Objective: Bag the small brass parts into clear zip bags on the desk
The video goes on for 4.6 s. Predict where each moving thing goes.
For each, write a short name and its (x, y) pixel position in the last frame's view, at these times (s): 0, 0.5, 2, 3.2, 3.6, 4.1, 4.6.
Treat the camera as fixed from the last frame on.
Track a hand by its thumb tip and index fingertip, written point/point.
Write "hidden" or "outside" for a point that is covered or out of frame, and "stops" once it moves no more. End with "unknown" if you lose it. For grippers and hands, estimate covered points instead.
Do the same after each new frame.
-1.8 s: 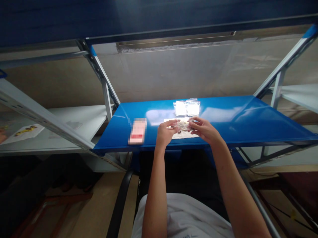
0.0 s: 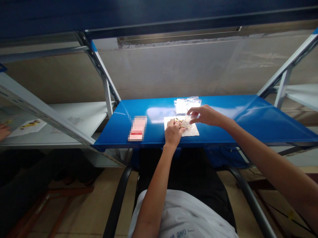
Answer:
clear zip bag: (186, 124) (187, 124) (194, 119) (182, 106) stops
left hand: (184, 129)/(182, 126) (185, 128)/(182, 126) (191, 122)/(187, 122) (180, 105)/(180, 103) (179, 106)/(176, 103) stops
right hand: (189, 123)/(188, 117) (190, 126)/(191, 124) (192, 123)/(194, 123) (188, 105)/(184, 104) stops

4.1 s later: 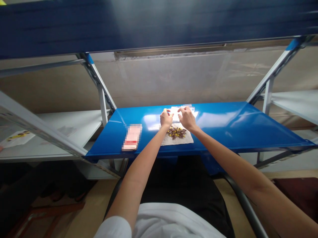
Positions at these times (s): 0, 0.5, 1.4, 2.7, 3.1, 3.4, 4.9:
clear zip bag: (175, 115) (176, 115) (186, 114) (175, 114) (175, 114) (175, 114) hidden
left hand: (173, 114)/(171, 112) (173, 115)/(172, 112) (185, 111)/(186, 111) (154, 130)/(158, 131) (154, 133)/(158, 134) (155, 140)/(159, 141) (171, 115)/(170, 111)
right hand: (179, 114)/(178, 112) (181, 114)/(177, 111) (190, 109)/(186, 109) (204, 130)/(203, 127) (200, 130)/(198, 128) (198, 132)/(196, 130) (179, 110)/(181, 106)

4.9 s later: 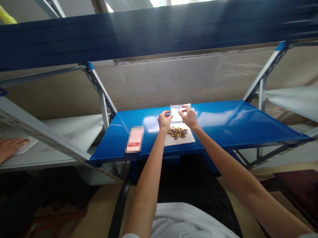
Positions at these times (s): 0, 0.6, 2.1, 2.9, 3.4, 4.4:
clear zip bag: (176, 116) (172, 131) (167, 136) (172, 139) stops
left hand: (172, 116)/(171, 112) (173, 132)/(168, 120) (171, 137)/(166, 127) (178, 141)/(177, 130) (177, 139)/(175, 129) (175, 141)/(172, 130)
right hand: (180, 111)/(181, 107) (177, 125)/(178, 126) (184, 136)/(183, 137) (177, 135)/(176, 138) (179, 134)/(177, 134) (177, 135)/(177, 135)

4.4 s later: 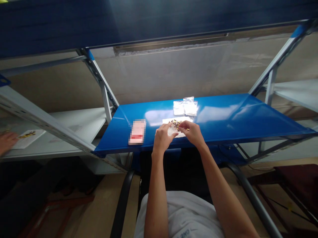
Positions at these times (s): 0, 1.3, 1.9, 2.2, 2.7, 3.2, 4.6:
right hand: (179, 128)/(179, 128) (180, 124)/(178, 125) (185, 123)/(182, 123) (184, 126)/(182, 126) (183, 122)/(181, 123) (174, 126)/(172, 127) (175, 125)/(173, 125)

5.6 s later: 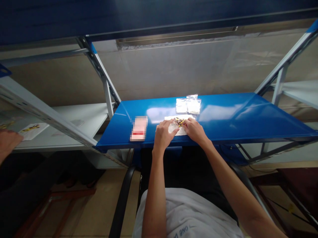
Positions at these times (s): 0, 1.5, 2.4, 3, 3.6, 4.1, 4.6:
clear zip bag: (172, 128) (178, 126) (182, 128) (183, 131) (188, 133) (212, 131) (217, 123)
left hand: (178, 129)/(176, 120) (171, 120)/(171, 118) (179, 122)/(177, 118) (182, 122)/(180, 127) (185, 125)/(184, 127) (206, 128)/(199, 119) (210, 124)/(206, 116)
right hand: (184, 125)/(183, 126) (182, 120)/(181, 118) (181, 120)/(182, 115) (180, 122)/(181, 124) (187, 124)/(186, 128) (207, 120)/(206, 126) (215, 124)/(216, 120)

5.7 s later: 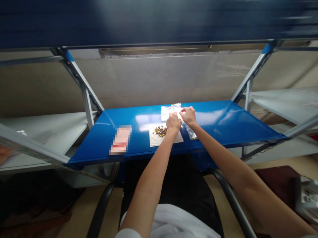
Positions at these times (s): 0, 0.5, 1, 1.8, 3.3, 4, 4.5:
clear zip bag: (179, 114) (177, 112) (171, 128) (159, 134) (155, 138) stops
left hand: (179, 118)/(177, 115) (178, 118)/(178, 114) (167, 123)/(169, 123) (160, 139)/(154, 122) (160, 140)/(156, 129) (163, 139)/(159, 127) (162, 138)/(157, 128)
right hand: (181, 112)/(180, 113) (180, 111)/(179, 112) (172, 126)/(177, 129) (161, 132)/(164, 133) (178, 126)/(176, 128) (160, 134)/(158, 134) (176, 130)/(174, 131)

